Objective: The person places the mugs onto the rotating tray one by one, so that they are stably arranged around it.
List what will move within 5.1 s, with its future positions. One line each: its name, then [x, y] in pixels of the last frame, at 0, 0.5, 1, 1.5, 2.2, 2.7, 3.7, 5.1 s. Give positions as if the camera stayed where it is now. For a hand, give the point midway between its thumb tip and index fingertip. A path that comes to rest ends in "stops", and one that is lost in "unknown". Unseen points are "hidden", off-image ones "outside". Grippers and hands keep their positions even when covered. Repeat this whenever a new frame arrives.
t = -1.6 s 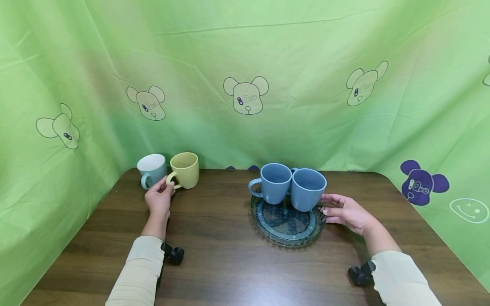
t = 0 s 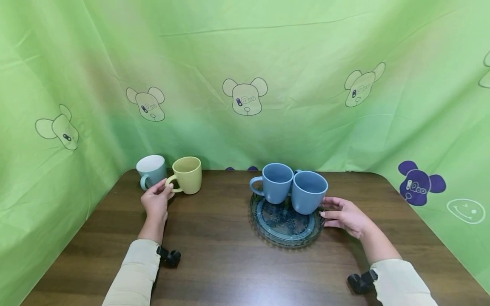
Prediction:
yellow mug: [187, 175] [190, 176] [194, 176] [201, 175] [207, 174] [211, 174] [225, 175] [239, 181]
left hand: [182, 181] [184, 182] [188, 182] [194, 181] [199, 180] [202, 180] [214, 179] [228, 184]

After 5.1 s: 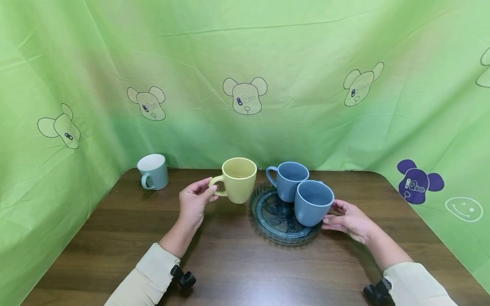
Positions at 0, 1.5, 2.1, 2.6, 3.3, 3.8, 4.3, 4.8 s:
yellow mug: [239, 179] [256, 182] [263, 182] [268, 184] [271, 185] [272, 184] stops
left hand: [228, 183] [246, 184] [253, 183] [259, 185] [264, 190] [265, 189] [261, 190] [252, 192]

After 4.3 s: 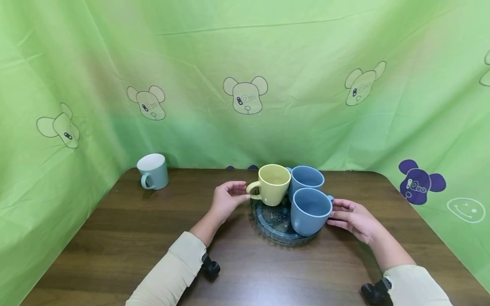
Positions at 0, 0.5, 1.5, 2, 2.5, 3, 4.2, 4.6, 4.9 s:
left hand: [261, 190] [252, 192] [224, 195] [209, 197] [195, 193] [184, 189] [159, 186] stops

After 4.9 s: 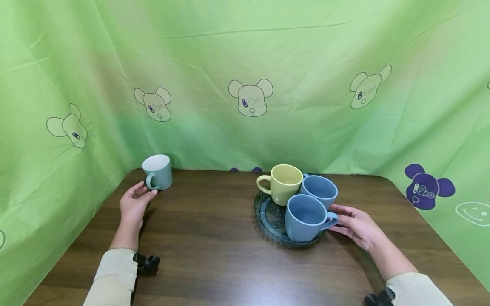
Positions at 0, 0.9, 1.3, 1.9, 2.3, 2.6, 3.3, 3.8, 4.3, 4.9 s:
teal mug with white interior: [158, 172] [158, 172] [160, 173] [160, 172] [158, 172] [159, 173] [167, 173] [172, 175] [177, 175] [187, 173]
left hand: [163, 186] [163, 181] [159, 179] [157, 178] [156, 179] [156, 180] [162, 180] [167, 182] [171, 180] [179, 179]

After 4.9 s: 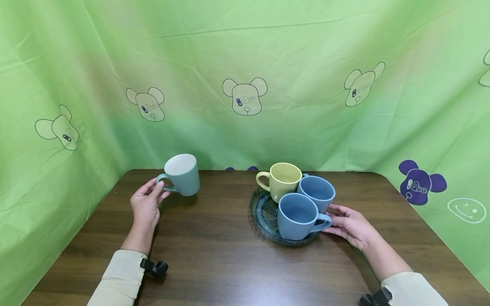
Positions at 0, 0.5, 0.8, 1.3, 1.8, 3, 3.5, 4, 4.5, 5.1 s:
teal mug with white interior: [182, 174] [190, 176] [192, 176] [197, 177] [202, 177] [215, 180] [218, 181] [225, 183] [230, 184] [240, 182]
left hand: [175, 180] [182, 180] [184, 180] [188, 180] [193, 180] [205, 183] [208, 182] [214, 183] [220, 183] [230, 181]

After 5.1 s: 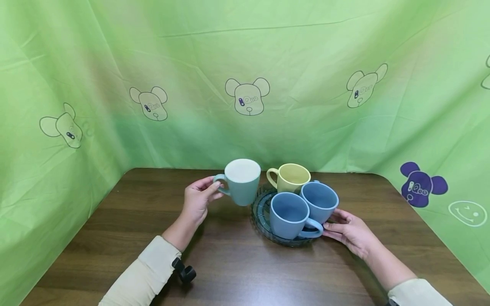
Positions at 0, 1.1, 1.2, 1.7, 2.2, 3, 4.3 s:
teal mug with white interior: [242, 182] [260, 184] [261, 186] [266, 186] [266, 191] stops
left hand: [232, 181] [251, 186] [253, 187] [261, 192] [267, 204] [260, 201] [221, 200]
right hand: [338, 217] [336, 217] [336, 216] [338, 217] [339, 218] [339, 216] [358, 204]

